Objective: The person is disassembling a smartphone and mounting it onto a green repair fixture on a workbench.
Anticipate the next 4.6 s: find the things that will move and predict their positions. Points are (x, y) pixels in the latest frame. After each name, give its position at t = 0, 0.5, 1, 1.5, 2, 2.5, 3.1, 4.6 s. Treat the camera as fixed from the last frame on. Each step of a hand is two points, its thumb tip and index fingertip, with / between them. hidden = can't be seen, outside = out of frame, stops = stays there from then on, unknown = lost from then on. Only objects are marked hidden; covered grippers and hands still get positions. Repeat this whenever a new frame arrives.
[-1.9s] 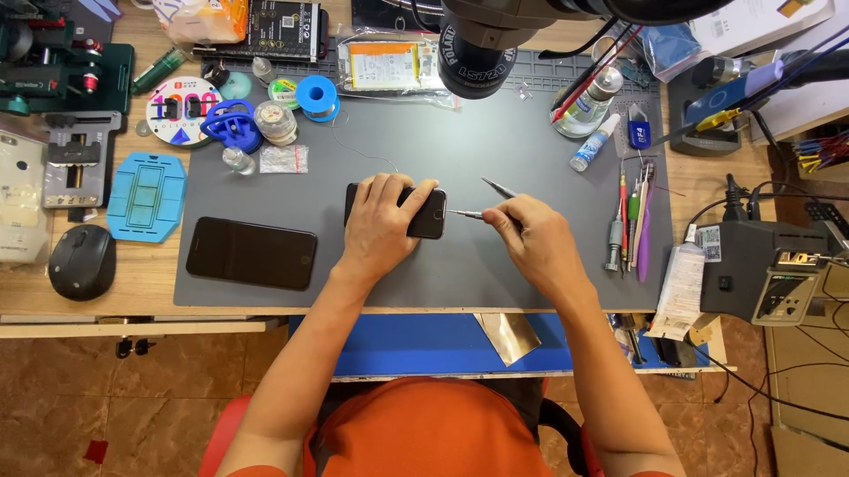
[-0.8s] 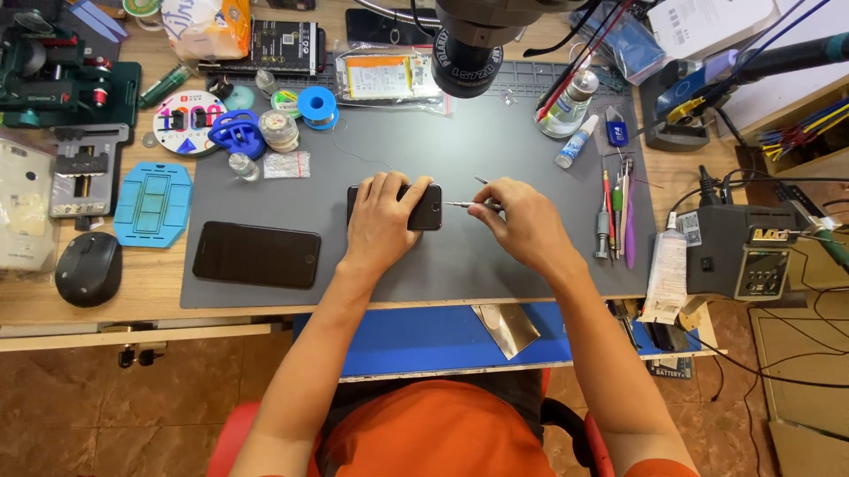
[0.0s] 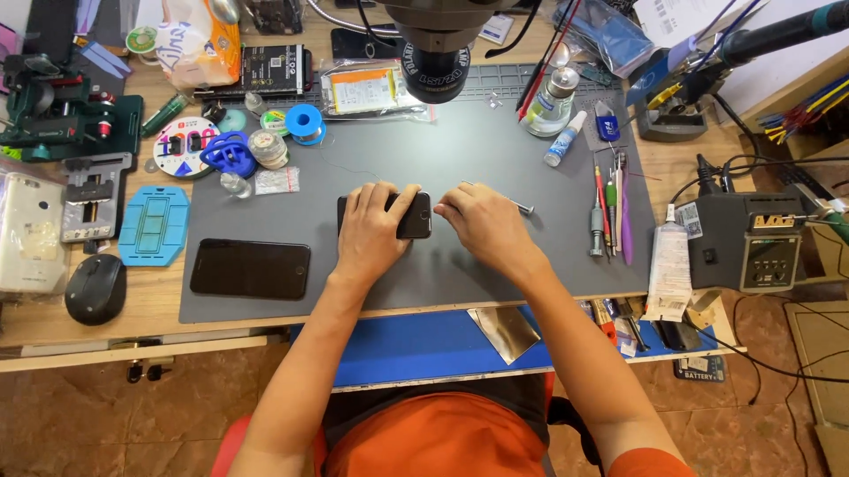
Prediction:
slim silver precision screwdriver: hidden hidden hidden (444, 225) (439, 221) (440, 221) (457, 221) (467, 220)
left hand: (413, 219)/(415, 188) (410, 217)/(416, 191) (403, 219)/(414, 184) (401, 221)/(405, 182) (400, 217)/(405, 183) (401, 213)/(407, 183) (385, 206)/(409, 183) (396, 211)/(412, 189)
right hand: (441, 209)/(449, 212) (458, 207)/(465, 211) (502, 195)/(492, 175) (458, 233)/(446, 221) (456, 224)/(443, 217) (458, 224)/(445, 218) (453, 227)/(461, 219) (459, 224)/(466, 218)

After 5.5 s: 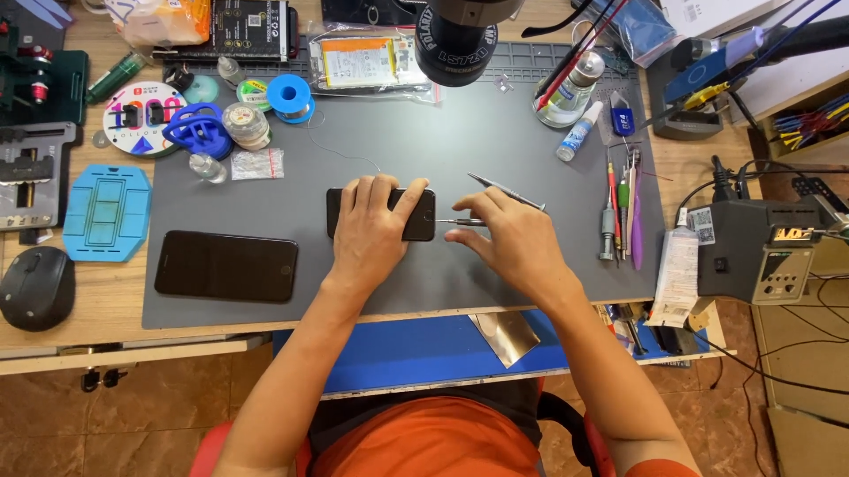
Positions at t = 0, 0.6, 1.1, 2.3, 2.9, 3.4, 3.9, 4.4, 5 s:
black smartphone with cracked screen: (382, 215) (381, 215) (382, 215) (395, 224) (395, 224) (396, 225) (394, 225) (397, 219) (565, 207)
slim silver precision screwdriver: (478, 223) (465, 226) hidden hidden (566, 186) stops
green repair fixture with suction cup: (29, 82) (29, 82) (29, 82) (29, 82) outside (4, 70) outside (31, 131) (403, 220)
left hand: (402, 207)/(419, 184) (402, 208)/(421, 183) (413, 216)/(420, 183) (456, 240)/(431, 195) outside outside outside outside (405, 255)/(363, 217)
right hand: (456, 226)/(462, 214) (444, 226)/(450, 223) (466, 211)/(474, 213) (531, 184)/(536, 161) (447, 221)/(448, 193) (401, 246)/(411, 194) (399, 246)/(406, 196) (398, 251)/(406, 192) (527, 244)/(575, 192)

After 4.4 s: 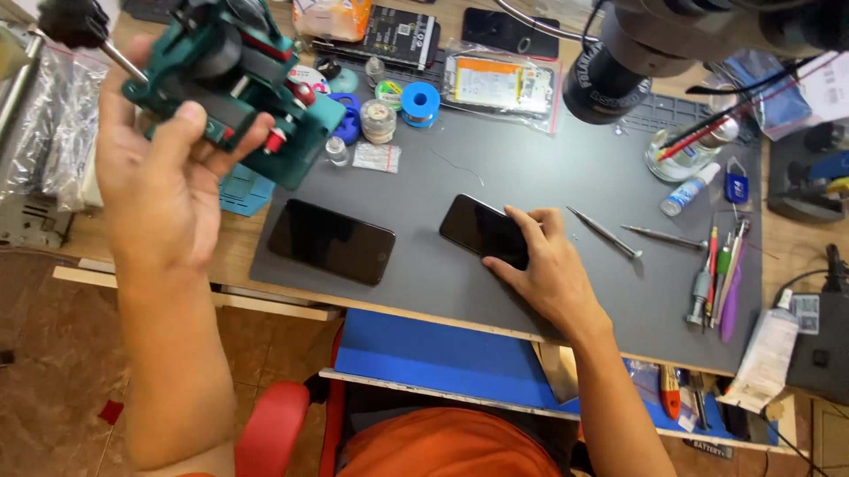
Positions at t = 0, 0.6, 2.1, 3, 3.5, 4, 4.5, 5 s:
black smartphone with cracked screen: (491, 233) (673, 260) (529, 261) (491, 248) (490, 243) (489, 242) (486, 239) (482, 239)
green repair fixture with suction cup: (232, 93) (499, 233) (515, 254) (488, 247) stops
small green clip with clear suction cup: hidden (498, 166) (471, 193) stops
small green clip with clear suction cup: hidden (554, 193) (527, 204) stops
left hand: (199, 112)/(154, 51) (512, 270)/(479, 225) (581, 165)/(570, 156) (499, 182)/(508, 175) (494, 178)/(500, 176) (449, 212)/(439, 212) (446, 222)/(439, 231) (441, 222)/(439, 232)
right hand: (490, 263)/(510, 210) (630, 287)/(690, 247) (529, 292)/(550, 233) (535, 265)/(557, 225) (532, 261)/(554, 221) (548, 295)/(530, 305) (497, 289)/(475, 310) (490, 296)/(471, 303)

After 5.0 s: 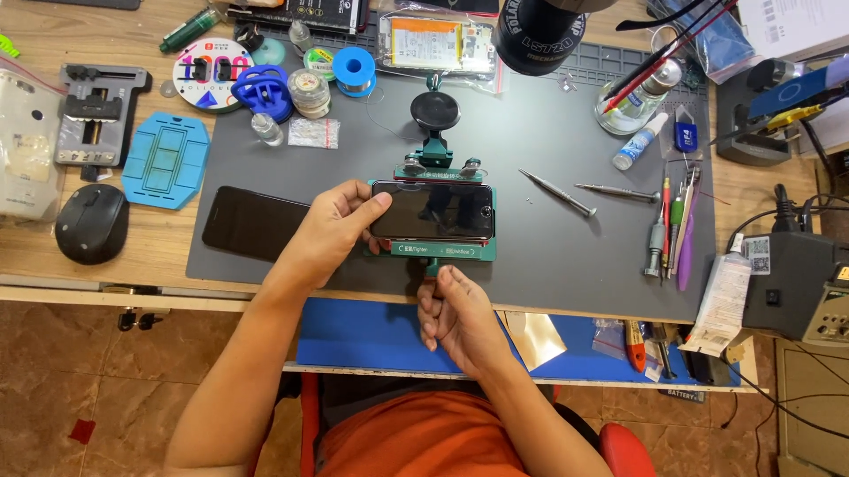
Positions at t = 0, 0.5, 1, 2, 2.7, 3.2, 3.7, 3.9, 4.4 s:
small green clip with clear suction cup: (411, 163) (411, 163) (409, 163) (406, 165) (409, 166) (411, 159) (405, 135) (403, 136) (397, 138)
small green clip with clear suction cup: (471, 167) (471, 167) (471, 167) (471, 167) (471, 167) (474, 161) (501, 146) stops
left hand: (383, 196)/(384, 207) (388, 199)/(388, 200) (419, 184)/(419, 146) (432, 168)/(431, 155) (413, 198)/(395, 159) (418, 178)/(417, 143) (407, 126)/(408, 115) (399, 129)/(406, 122) (388, 206)/(386, 173)
right hand: (442, 269)/(424, 278) (446, 268)/(414, 274) (448, 266)/(414, 274) (431, 270)/(424, 278) (490, 267)/(492, 264) (473, 170)/(478, 146) (510, 127)/(514, 118) (535, 173)/(526, 192) (428, 272)/(428, 283)

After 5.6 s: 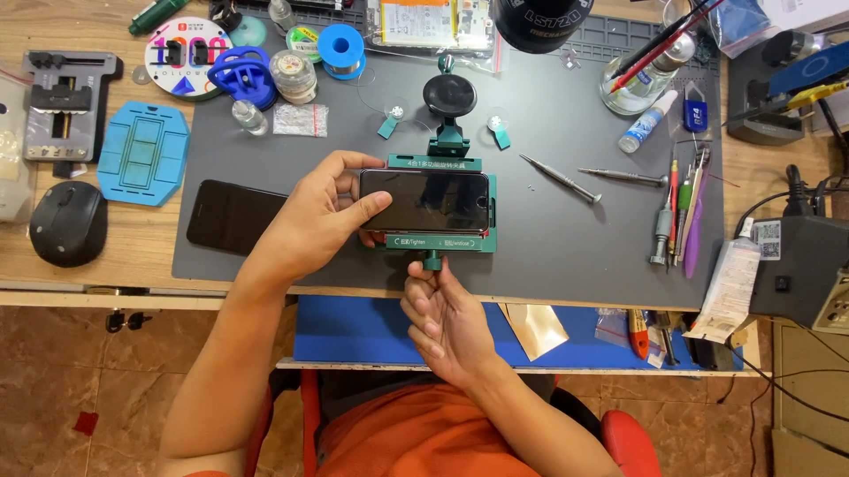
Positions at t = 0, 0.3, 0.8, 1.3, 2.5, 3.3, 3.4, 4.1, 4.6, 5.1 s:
left hand: (369, 195)/(367, 165) (392, 220)/(382, 169) (393, 225)/(385, 168) (395, 224)/(388, 166) (404, 255)/(415, 171) (407, 249)/(425, 233) (411, 247)/(422, 238) (411, 244)/(418, 235) (413, 246)/(423, 234) (419, 132)/(410, 102)

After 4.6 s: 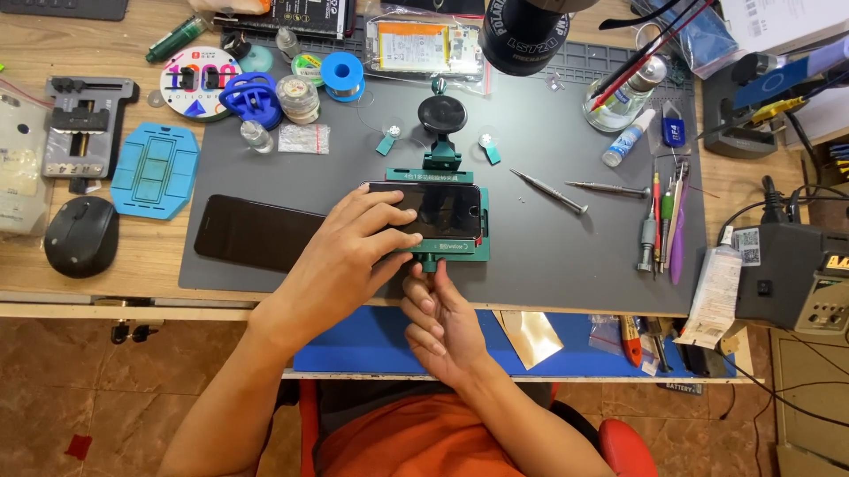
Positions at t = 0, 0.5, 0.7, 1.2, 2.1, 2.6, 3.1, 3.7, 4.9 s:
left hand: (408, 253)/(418, 242) (413, 148)/(405, 121) (435, 66)/(433, 97) (447, 177)/(459, 140) (430, 228)/(447, 216) (409, 233)/(416, 220) (429, 243)/(423, 243) (421, 248)/(422, 241) (425, 260)/(414, 243)
right hand: (442, 261)/(413, 271) (442, 260)/(413, 269) (444, 260)/(412, 270) (441, 262)/(410, 273) (439, 264)/(410, 271) (443, 265)/(416, 270) (450, 269)/(437, 280) (450, 263)/(435, 280) (488, 277)/(474, 268)

